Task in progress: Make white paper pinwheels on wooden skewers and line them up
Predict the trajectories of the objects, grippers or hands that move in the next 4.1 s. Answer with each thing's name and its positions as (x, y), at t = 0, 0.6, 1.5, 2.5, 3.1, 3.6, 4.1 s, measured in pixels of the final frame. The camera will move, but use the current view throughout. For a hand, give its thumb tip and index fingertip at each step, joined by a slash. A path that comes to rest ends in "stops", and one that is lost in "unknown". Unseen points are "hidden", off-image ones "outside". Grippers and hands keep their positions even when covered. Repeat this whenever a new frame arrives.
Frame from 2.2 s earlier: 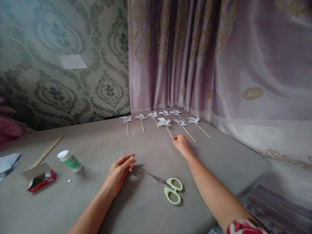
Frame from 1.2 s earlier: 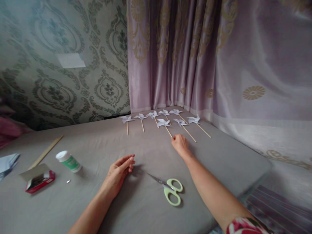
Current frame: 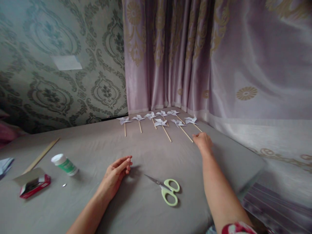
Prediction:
left hand: (132, 160)/(132, 157) (132, 160)/(132, 158) (132, 160)/(132, 158) (126, 160)/(126, 158) (119, 184)/(121, 181) (63, 209)/(71, 207) (32, 219)/(40, 219)
right hand: (194, 136)/(195, 138) (192, 140)/(190, 139) (188, 136)/(187, 136) (167, 141)/(167, 142) (159, 150)/(162, 152) stops

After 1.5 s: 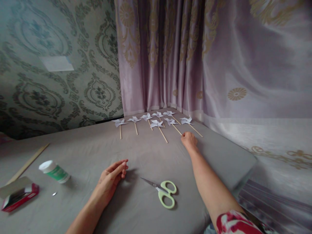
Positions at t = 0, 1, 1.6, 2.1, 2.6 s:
left hand: (128, 163)/(128, 161) (122, 164)/(121, 162) (114, 190)/(116, 186) (52, 221)/(61, 218) outside
right hand: (184, 136)/(183, 137) (163, 142)/(163, 143) (155, 152)/(159, 154) stops

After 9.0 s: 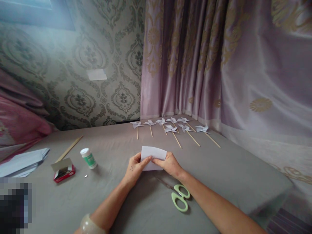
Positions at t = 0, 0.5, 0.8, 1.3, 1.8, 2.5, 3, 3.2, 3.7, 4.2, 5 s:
white paper square: (153, 157) (154, 163) (152, 163) (150, 163) (153, 165) (154, 147) (151, 149) (151, 148) (138, 142) (132, 141) (132, 141)
green-handled scissors: (175, 192) (175, 192) (175, 192) (175, 192) (175, 192) (175, 192) (175, 192) (175, 192) (175, 192) (175, 193) (161, 166)
left hand: (152, 157)/(152, 156) (154, 158)/(154, 159) (152, 155)/(152, 159) (148, 152)/(147, 159) (150, 153)/(148, 161) (147, 157)/(146, 154) (150, 156)/(148, 159) (150, 156)/(149, 159) (140, 150)/(137, 153) (136, 147)/(133, 152) (138, 149)/(134, 151)
right hand: (151, 160)/(150, 157) (151, 162)/(151, 161) (151, 160)/(151, 161) (149, 164)/(149, 162) (156, 154)/(156, 156) (162, 148)/(163, 151) (161, 149)/(161, 153) (161, 149)/(162, 153) (169, 174)/(178, 179) (178, 196)/(181, 190) (165, 168)/(166, 167)

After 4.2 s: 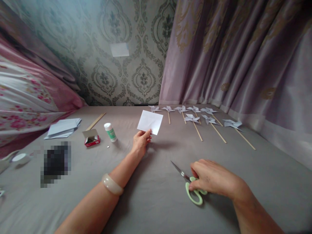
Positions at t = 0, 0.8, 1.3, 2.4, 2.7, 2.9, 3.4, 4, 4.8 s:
white paper square: (150, 122) (149, 122) (153, 122) (158, 117) (161, 118) stops
green-handled scissors: (190, 181) (177, 152) (177, 156) (170, 148) stops
left hand: (153, 129)/(149, 133) (154, 132)/(150, 133) (157, 132)/(152, 134) (162, 126)/(158, 128) (165, 128)/(161, 130) stops
right hand: (192, 186)/(196, 181) (181, 156)/(182, 154) (181, 160)/(188, 163) (163, 147)/(168, 157) (163, 148)/(170, 157) (163, 148)/(170, 157) (163, 149)/(171, 157) stops

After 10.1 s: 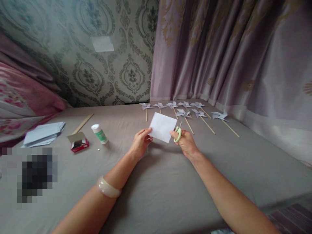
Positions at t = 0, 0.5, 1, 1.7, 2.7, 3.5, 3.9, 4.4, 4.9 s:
white paper square: (162, 127) (163, 124) (147, 113) (150, 115) (150, 114) (149, 114) (153, 116) stops
green-handled scissors: (178, 129) (181, 129) (166, 140) stops
left hand: (153, 130)/(152, 131) (165, 137)/(162, 139) (152, 125)/(147, 130) (155, 125)/(151, 129) (155, 126)/(151, 130) (156, 126)/(151, 130) (158, 128)/(154, 131) stops
right hand: (170, 132)/(176, 136) (170, 130)/(175, 135) (160, 140)/(165, 150) (156, 146)/(165, 154) (155, 146)/(165, 153) (155, 146)/(165, 153) (155, 144)/(166, 151) stops

